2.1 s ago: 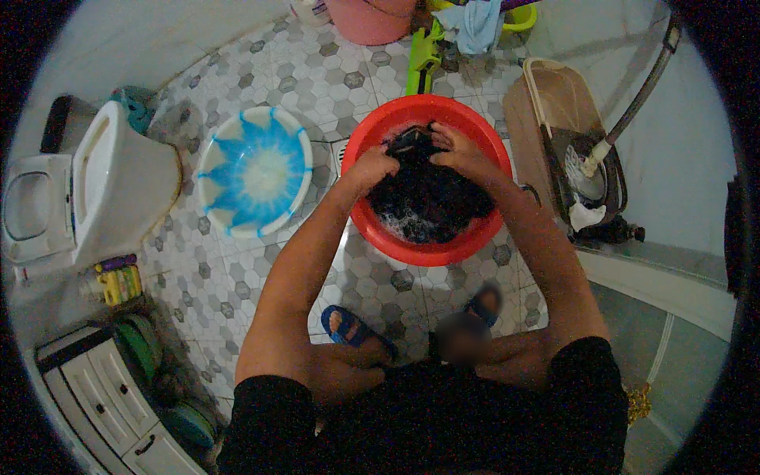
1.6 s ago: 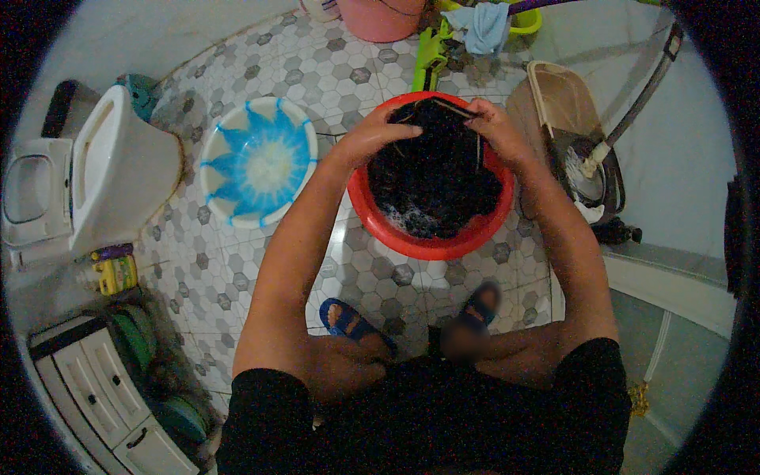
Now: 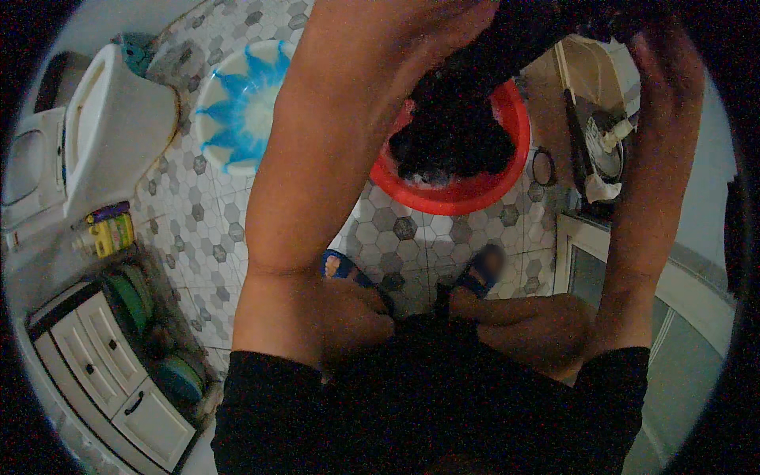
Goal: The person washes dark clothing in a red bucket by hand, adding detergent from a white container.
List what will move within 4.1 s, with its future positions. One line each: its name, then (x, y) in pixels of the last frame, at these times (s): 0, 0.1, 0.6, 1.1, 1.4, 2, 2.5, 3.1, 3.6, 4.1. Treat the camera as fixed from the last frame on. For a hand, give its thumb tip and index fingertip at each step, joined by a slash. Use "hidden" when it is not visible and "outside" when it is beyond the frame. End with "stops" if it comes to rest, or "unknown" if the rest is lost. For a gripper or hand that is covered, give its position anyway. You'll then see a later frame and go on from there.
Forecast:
dark wet clothing: (469, 89) (469, 79) (443, 132) (438, 134) (438, 140) (444, 128) (437, 129) (439, 125) (436, 146) (439, 123)

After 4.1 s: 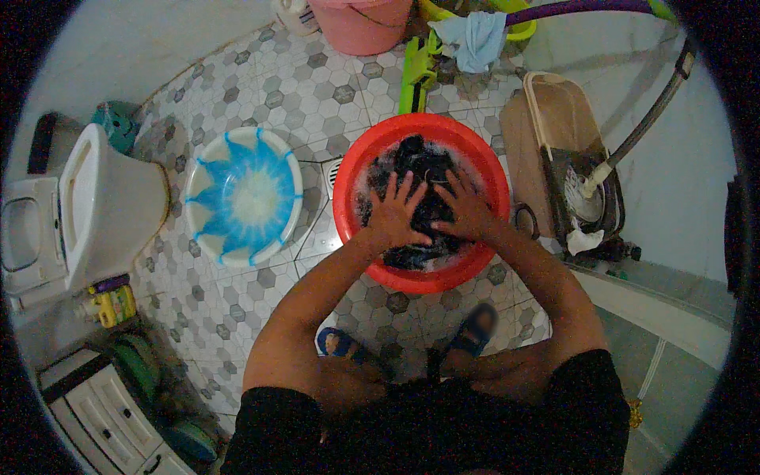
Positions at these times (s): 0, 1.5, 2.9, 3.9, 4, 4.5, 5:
dark wet clothing: (422, 199) (420, 212) (422, 223) (419, 193) (415, 189) (419, 179) (423, 197)
left hand: (428, 242)/(424, 185) (413, 220)/(399, 198) (425, 184)/(420, 153) (419, 253)/(435, 216) (413, 248)/(431, 214) (413, 237)/(430, 203) (408, 205)/(406, 179)
right hand: (437, 226)/(439, 186) (418, 200)/(421, 168) (425, 174)/(431, 156) (445, 247)/(442, 201) (444, 236)/(437, 200) (445, 230)/(440, 191) (438, 200)/(438, 169)

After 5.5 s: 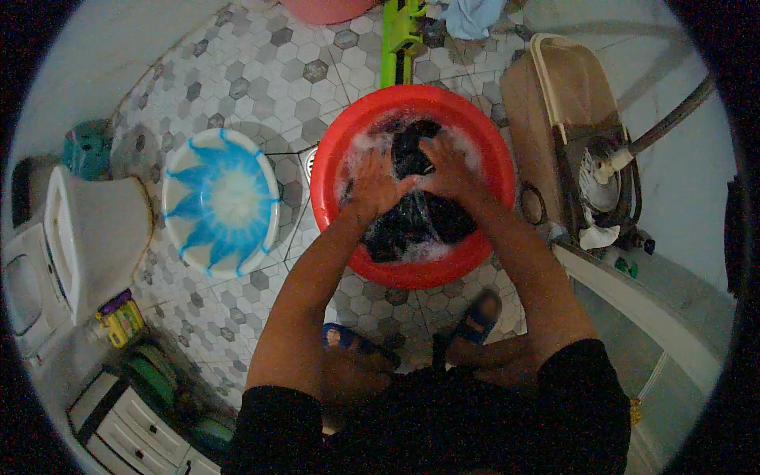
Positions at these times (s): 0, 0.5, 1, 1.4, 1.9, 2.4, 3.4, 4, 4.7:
dark wet clothing: (414, 196) (417, 191) (412, 195) (412, 204) (414, 189) (408, 171) (415, 183) (413, 191) (415, 185)
left hand: (417, 179)/(390, 140) (411, 163)/(396, 139) (410, 174)/(396, 138) (410, 170)/(392, 140) (390, 202)/(390, 184) (387, 226)/(403, 204) (397, 178)/(389, 158) (415, 173)/(399, 137) (409, 171)/(393, 143)
right hand: (414, 181)/(424, 142) (417, 168)/(424, 144) (406, 183)/(403, 140) (405, 172)/(398, 140) (451, 203)/(433, 172) (440, 219)/(425, 195) (448, 163)/(443, 145) (419, 173)/(426, 136) (424, 173)/(424, 154)

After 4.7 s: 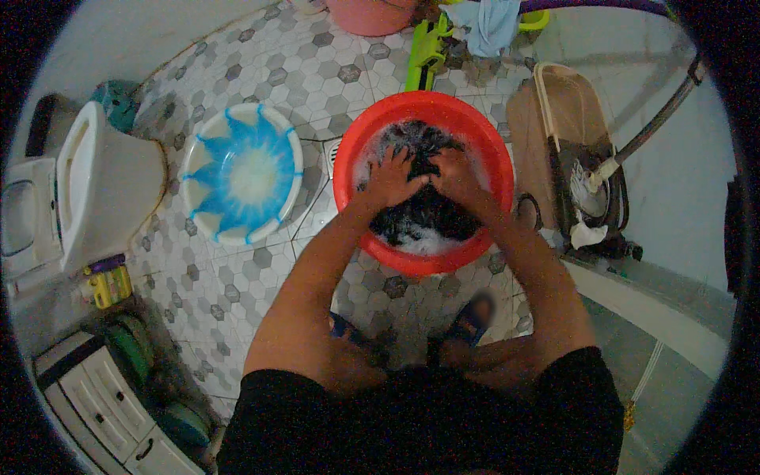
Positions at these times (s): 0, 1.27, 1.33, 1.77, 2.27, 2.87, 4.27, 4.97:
dark wet clothing: (422, 188) (431, 158) (428, 152) (452, 143) (473, 138) (423, 178) (432, 177) (431, 173)
left hand: (418, 174)/(406, 149) (409, 69)/(414, 67) (396, 61)/(403, 59) unknown
right hand: (430, 177)/(432, 161) (486, 130)/(479, 118) (489, 111)/(478, 98) unknown

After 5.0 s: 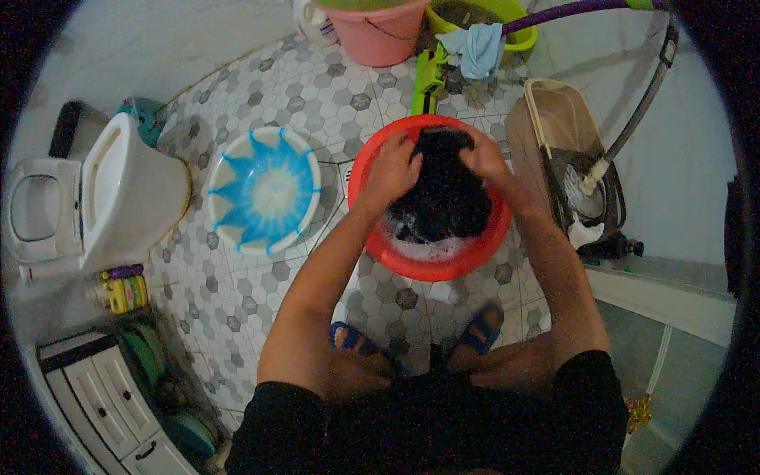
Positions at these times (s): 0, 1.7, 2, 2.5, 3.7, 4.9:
left hand: (421, 157)/(415, 146) (414, 140)/(421, 144) (408, 151)/(417, 155) (408, 123)/(416, 127) (451, 109)/(469, 118) (422, 139)/(435, 147)
right hand: (466, 151)/(463, 128) (471, 161)/(463, 159) (473, 165)/(460, 151) (466, 173)/(464, 162) (474, 129)/(461, 117) (458, 182)/(445, 170)

